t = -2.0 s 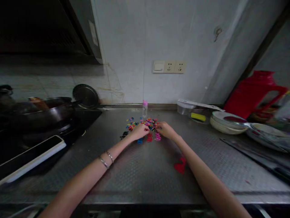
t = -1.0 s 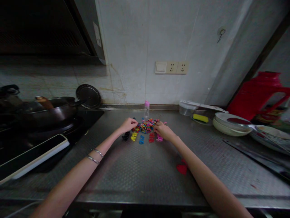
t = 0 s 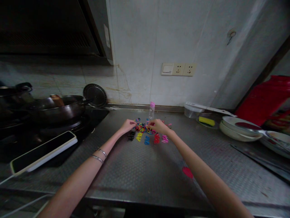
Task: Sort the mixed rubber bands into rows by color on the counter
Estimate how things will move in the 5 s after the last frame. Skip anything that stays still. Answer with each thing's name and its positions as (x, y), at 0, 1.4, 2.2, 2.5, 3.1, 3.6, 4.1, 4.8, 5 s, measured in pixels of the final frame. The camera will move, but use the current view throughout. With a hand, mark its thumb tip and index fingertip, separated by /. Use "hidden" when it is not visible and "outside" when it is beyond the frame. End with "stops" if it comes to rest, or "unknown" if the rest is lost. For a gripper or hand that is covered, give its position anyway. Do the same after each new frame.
left hand: (137, 124)/(138, 125) (138, 132)/(140, 134) (139, 128)/(140, 129) (139, 128)/(140, 129) (140, 128)/(140, 130) (140, 129)/(141, 129) (141, 129)/(141, 130) (137, 126)/(138, 126) (138, 126)/(138, 126)
right hand: (149, 126)/(148, 127) (144, 131)/(143, 132) (147, 126)/(146, 127) (157, 130)/(156, 131) (160, 133)/(156, 134) (161, 131)/(158, 132) stops

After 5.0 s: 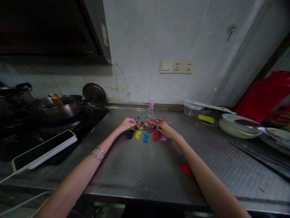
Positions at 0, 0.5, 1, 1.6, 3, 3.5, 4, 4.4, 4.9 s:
black rubber band: hidden (146, 126) (139, 125) (131, 129) stops
left hand: (136, 125)/(137, 125) (146, 128)/(148, 125) (140, 125)/(141, 125) (131, 128)/(132, 128) (129, 129)/(131, 130) (126, 127)/(128, 128) (127, 123)/(129, 123) (134, 119)/(133, 121) (133, 119)/(133, 121)
right hand: (158, 129)/(158, 131) (152, 128)/(151, 130) (160, 126)/(158, 128) (163, 131)/(162, 132) (135, 127)/(135, 128) (135, 128)/(134, 129) (154, 124)/(152, 125) (167, 127)/(164, 127) (167, 128)/(165, 128)

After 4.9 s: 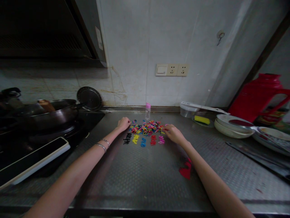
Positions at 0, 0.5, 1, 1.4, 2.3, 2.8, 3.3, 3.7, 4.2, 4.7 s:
blue rubber band: hidden hidden hidden hidden (142, 131) (142, 133) (142, 134) (141, 134) (143, 138) (143, 138)
left hand: (130, 123)/(130, 125) (133, 127)/(133, 127) (135, 135)/(136, 136) (135, 135)/(136, 135) (133, 131)/(134, 131) (133, 131)/(134, 131) (133, 131)/(134, 132) (133, 131)/(134, 132) (133, 131)/(133, 132) (135, 131)/(136, 132)
right hand: (164, 131)/(162, 131) (163, 131)/(162, 132) (163, 131)/(161, 132) (154, 131)/(152, 131) (143, 131)/(142, 132) (142, 132)/(142, 132) (142, 133)/(142, 133) (142, 132)/(142, 132) (148, 135)/(148, 137) (150, 130)/(149, 132)

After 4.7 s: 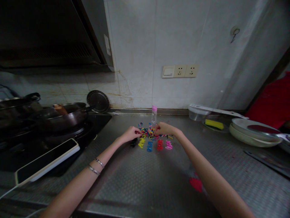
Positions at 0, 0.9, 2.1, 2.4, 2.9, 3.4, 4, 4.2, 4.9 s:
left hand: (141, 135)/(142, 135) (144, 130)/(145, 130) (139, 138)/(143, 138) (141, 136)/(143, 137) (140, 135)/(140, 134) (140, 133)/(140, 133) (135, 129)/(136, 130) (135, 130)/(136, 131) (135, 135)/(136, 136)
right hand: (157, 134)/(156, 135) (162, 129)/(162, 131) (158, 131)/(160, 133) stops

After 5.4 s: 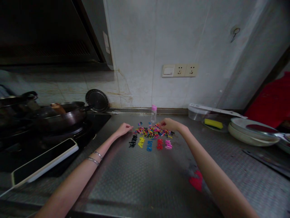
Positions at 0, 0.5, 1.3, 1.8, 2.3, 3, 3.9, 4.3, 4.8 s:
yellow rubber band: hidden hidden hidden hidden (173, 133) (169, 135) (142, 149) stops
left hand: (133, 127)/(132, 131) (131, 126)/(131, 130) (131, 127)/(131, 130) (131, 127)/(131, 130) (132, 125)/(132, 128) (143, 134)/(143, 135) (138, 132)/(138, 134) (139, 134)/(140, 134) (144, 136)/(144, 136)
right hand: (162, 129)/(161, 130) (165, 135)/(162, 135) (165, 134)/(163, 130) (170, 136)/(166, 134) (176, 135)/(173, 135) (175, 136)/(169, 135) (145, 149)/(141, 146) (159, 133)/(157, 132) (167, 131)/(165, 131)

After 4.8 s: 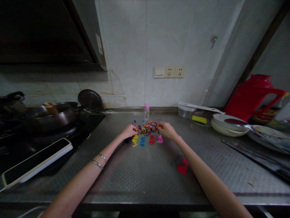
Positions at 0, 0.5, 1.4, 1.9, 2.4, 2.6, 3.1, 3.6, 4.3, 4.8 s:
left hand: (138, 133)/(138, 134) (136, 129)/(136, 130) (144, 130)/(145, 131) (135, 132)/(136, 133) (135, 133)/(135, 133) (133, 128)/(134, 129) (128, 124)/(128, 126) (128, 124)/(128, 127) (139, 132)/(140, 133) (140, 133)/(140, 135)
right hand: (159, 128)/(157, 128) (159, 128)/(157, 128) (146, 133)/(144, 131) (151, 131)/(148, 130) (151, 132)/(149, 131) (149, 130)/(147, 130) (132, 131)/(130, 131) (131, 133)/(129, 132) (157, 130)/(155, 130) (156, 131)/(154, 132)

